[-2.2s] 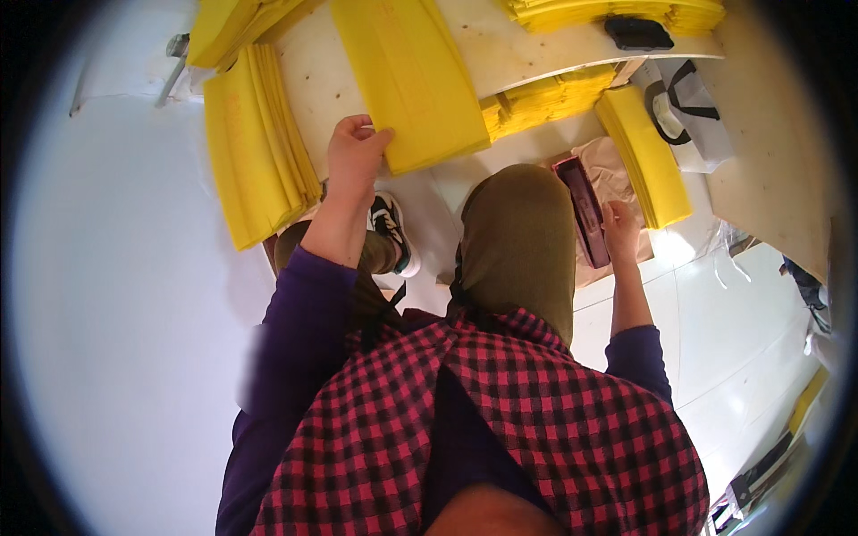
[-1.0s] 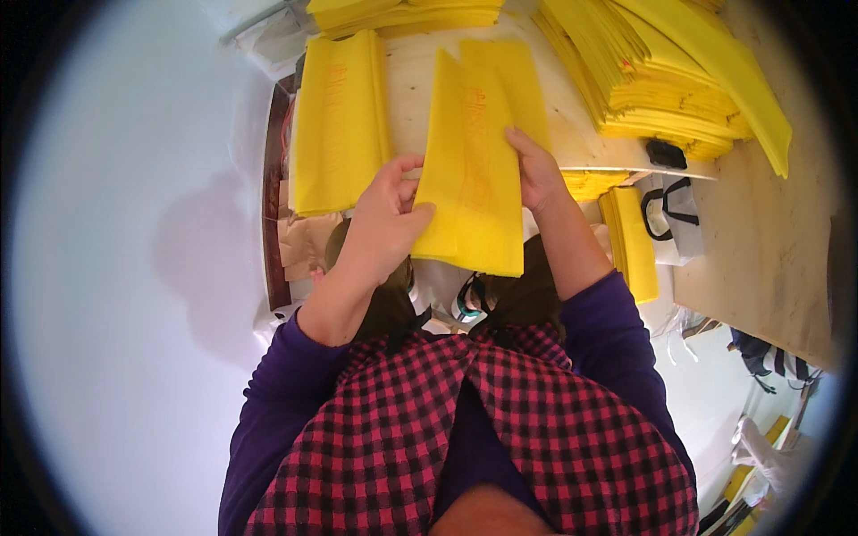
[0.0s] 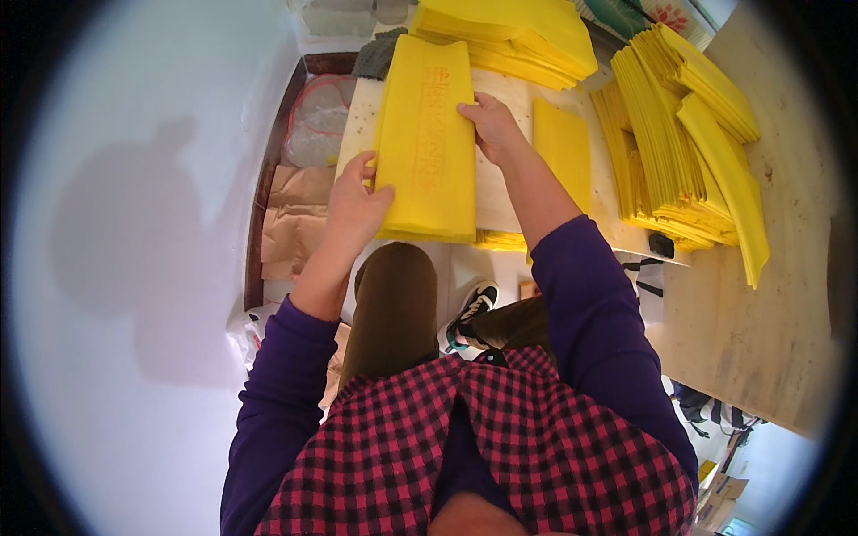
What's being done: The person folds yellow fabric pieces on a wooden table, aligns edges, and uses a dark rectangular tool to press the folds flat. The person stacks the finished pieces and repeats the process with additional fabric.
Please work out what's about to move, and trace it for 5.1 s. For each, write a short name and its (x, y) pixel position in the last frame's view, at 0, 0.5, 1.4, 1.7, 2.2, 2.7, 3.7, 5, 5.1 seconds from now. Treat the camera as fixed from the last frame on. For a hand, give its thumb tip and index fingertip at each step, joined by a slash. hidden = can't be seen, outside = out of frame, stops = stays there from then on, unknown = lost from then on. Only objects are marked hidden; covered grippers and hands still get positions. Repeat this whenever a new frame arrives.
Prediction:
folded yellow fabric piece with red print: (428, 130) (429, 133) (427, 134) (428, 138) (428, 138) (436, 123) (435, 107) (429, 128) (429, 129)
left hand: (386, 186)/(374, 158) (384, 136)/(374, 114) (391, 118)/(374, 102) (367, 145)/(359, 133) (349, 211)/(353, 193) (369, 215)/(371, 197) (403, 217)/(397, 190) (364, 174)/(358, 148) (383, 151)/(372, 120)
right hand: (457, 104)/(454, 96) (482, 139)/(489, 125) (461, 141)/(478, 132) (477, 148)/(484, 142) (429, 243)/(433, 183) (402, 221)/(379, 182) (435, 183)/(425, 143) (455, 171)/(474, 136) (463, 160)/(483, 132)

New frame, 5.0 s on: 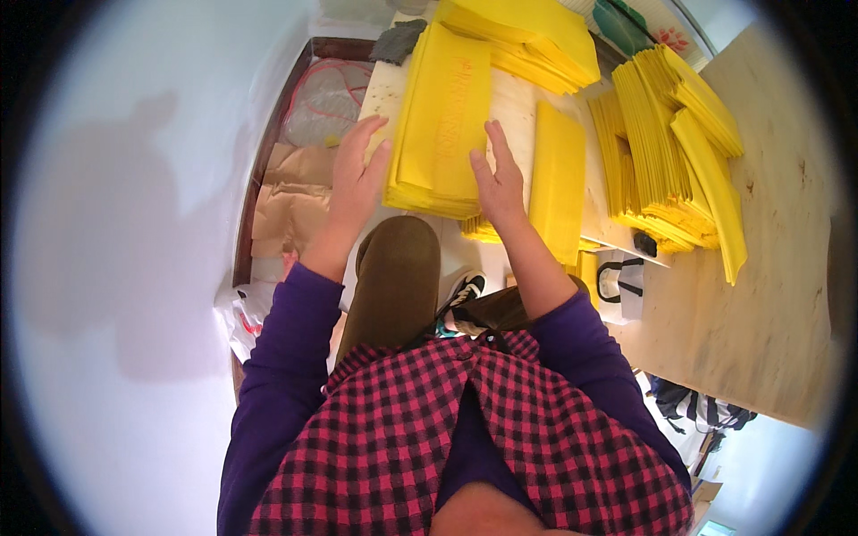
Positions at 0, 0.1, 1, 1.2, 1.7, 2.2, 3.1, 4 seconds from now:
folded yellow fabric piece: (558, 181) (558, 181) (558, 181) (558, 181) (558, 181) (558, 182) (541, 177) (515, 167)
dark rectangular wooden stamp: hidden hidden hidden hidden hidden hidden (562, 351) (535, 311)
left hand: (386, 146)/(382, 122) (405, 128)/(396, 99) (406, 134)/(395, 111) (401, 130)/(387, 105) (493, 239)/(511, 224) (493, 244)/(492, 231) (493, 217)/(494, 225) (453, 211)/(448, 220)
right hand: (471, 153)/(489, 125) (477, 145)/(495, 122) (450, 154)/(476, 126) (469, 154)/(492, 128) (576, 243)/(581, 246) (556, 233)/(554, 230) (622, 288)/(617, 284) (525, 322)/(525, 321)

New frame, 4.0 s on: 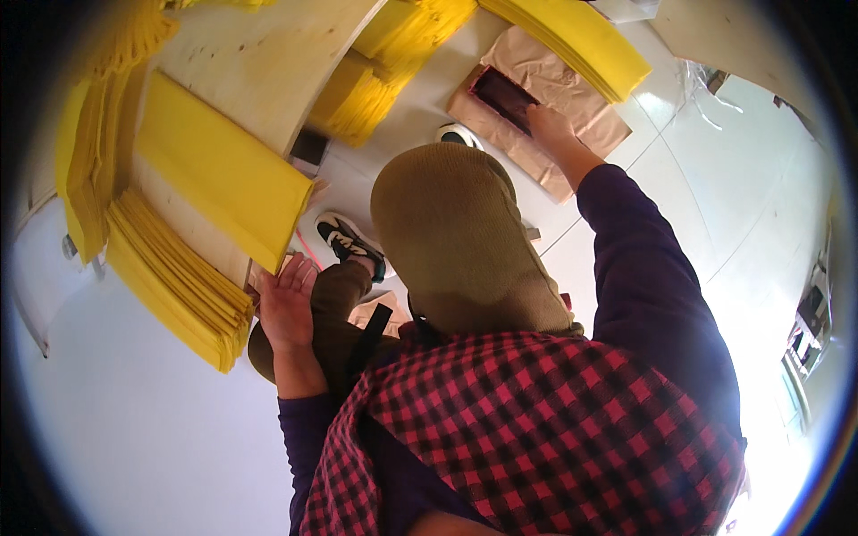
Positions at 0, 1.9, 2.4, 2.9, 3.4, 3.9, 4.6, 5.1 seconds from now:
folded yellow fabric piece: (219, 169) (213, 145) (215, 150) (216, 151) (216, 151) (216, 150) (219, 150) (222, 177)
dark rectangular wooden stamp: (520, 107) (143, 361) (170, 244) (178, 230) (184, 224) (183, 214) (210, 239) (550, 130)
left hand: (260, 275)/(283, 252) (278, 202)/(289, 185) (282, 202)/(293, 188) (284, 200)/(295, 187) (285, 203)/(295, 190) (289, 201)/(300, 189) (286, 205)/(293, 192) (265, 237)/(268, 223)
right hand: (534, 119)/(534, 115) (166, 178)/(170, 128) (196, 142)/(202, 110) (202, 137)/(210, 110) (199, 140)/(209, 111) (201, 141)/(212, 107) (293, 115)/(314, 60) (560, 128)/(563, 116)

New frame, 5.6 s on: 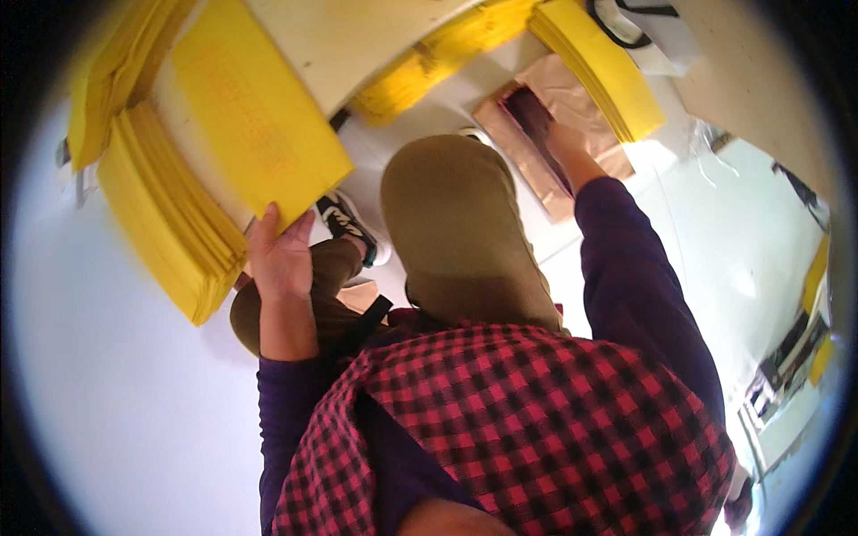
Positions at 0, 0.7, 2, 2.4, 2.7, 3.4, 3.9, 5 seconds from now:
folded yellow fabric piece: (252, 110) (241, 112) (295, 216) (126, 258) (141, 217) (159, 198) (155, 212) (138, 290)
dark rectangular wooden stamp: (543, 131) (322, 281) stops
stack of printed yellow fabric pieces: (168, 214) (168, 214) (168, 214) (168, 214) (168, 214) (168, 214) (168, 213) (160, 281)
left hand: (269, 207)/(271, 191) (269, 196)/(275, 175) (247, 215)/(241, 167) (100, 274)/(93, 237) (119, 221)/(122, 199) (136, 208)/(123, 203) (162, 243)/(152, 233) (214, 291)/(198, 281)
right hand: (551, 134)/(552, 133) (447, 57)/(420, 78) (409, 270)/(379, 210) (192, 278)/(169, 221) (168, 227)/(165, 194) (188, 207)/(181, 165) (190, 214)/(179, 173) (186, 292)/(178, 300)

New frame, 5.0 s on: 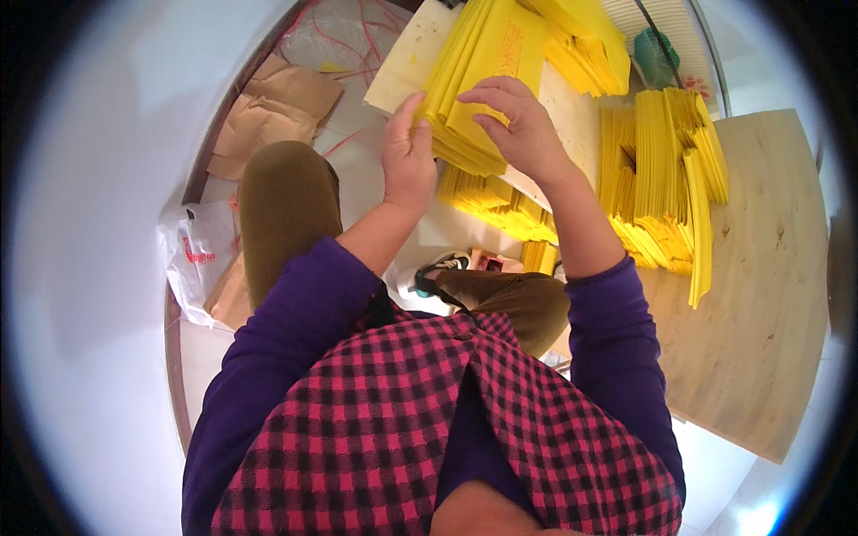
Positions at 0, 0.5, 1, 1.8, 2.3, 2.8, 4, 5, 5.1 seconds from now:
folded yellow fabric piece: (509, 64) (502, 53) (496, 50) (496, 41) stops
stack of printed yellow fabric pieces: (483, 78) (468, 71) (466, 71) (460, 70) (459, 70) (455, 68) stops
left hand: (422, 124)/(420, 98) (421, 128)/(416, 102) (423, 130)/(420, 106) (428, 136)/(425, 111) (428, 137)/(425, 111) (427, 140)/(426, 112) (424, 149)/(425, 132) (429, 152)/(433, 132) (431, 152)/(437, 132)
right hand: (480, 117)/(468, 100) (471, 121)/(465, 117) (471, 113)/(459, 103) (477, 110)/(470, 104) (484, 109)/(467, 104) (485, 111)/(459, 103) (481, 112)/(468, 108) (479, 110)/(456, 111) (483, 111)/(460, 110)

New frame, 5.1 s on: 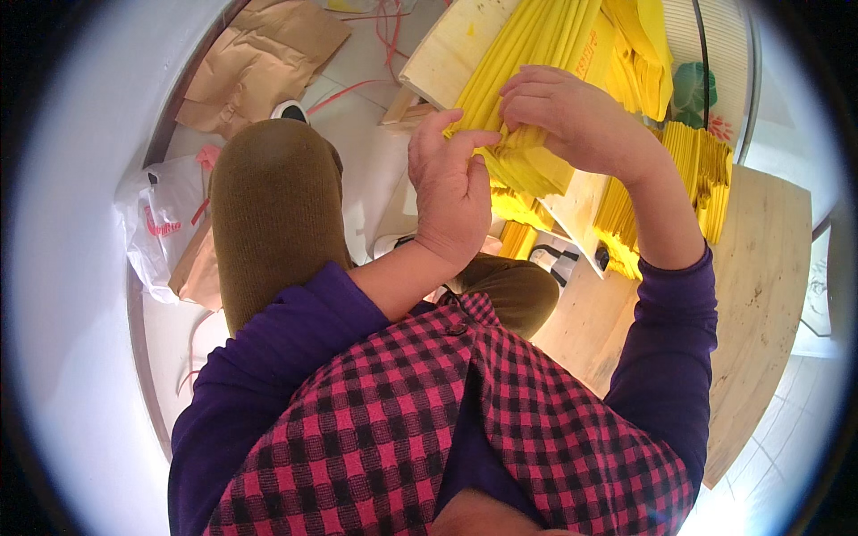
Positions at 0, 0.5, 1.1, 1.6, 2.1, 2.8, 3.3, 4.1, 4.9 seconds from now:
left hand: (473, 160)/(487, 138) (467, 161)/(471, 129) (494, 169)/(485, 134) (501, 174)/(509, 143) (495, 176)/(502, 146) (491, 176)/(488, 139) (493, 182)/(499, 142) (495, 180)/(494, 137) (481, 171)/(467, 123)
right hand: (546, 128)/(522, 122) (566, 133)/(534, 126) (571, 137)/(545, 133) (576, 140)/(551, 134) (554, 138)/(533, 132) (534, 130)/(498, 112) (540, 133)/(513, 120) (550, 139)/(535, 128) (550, 139)/(525, 126)

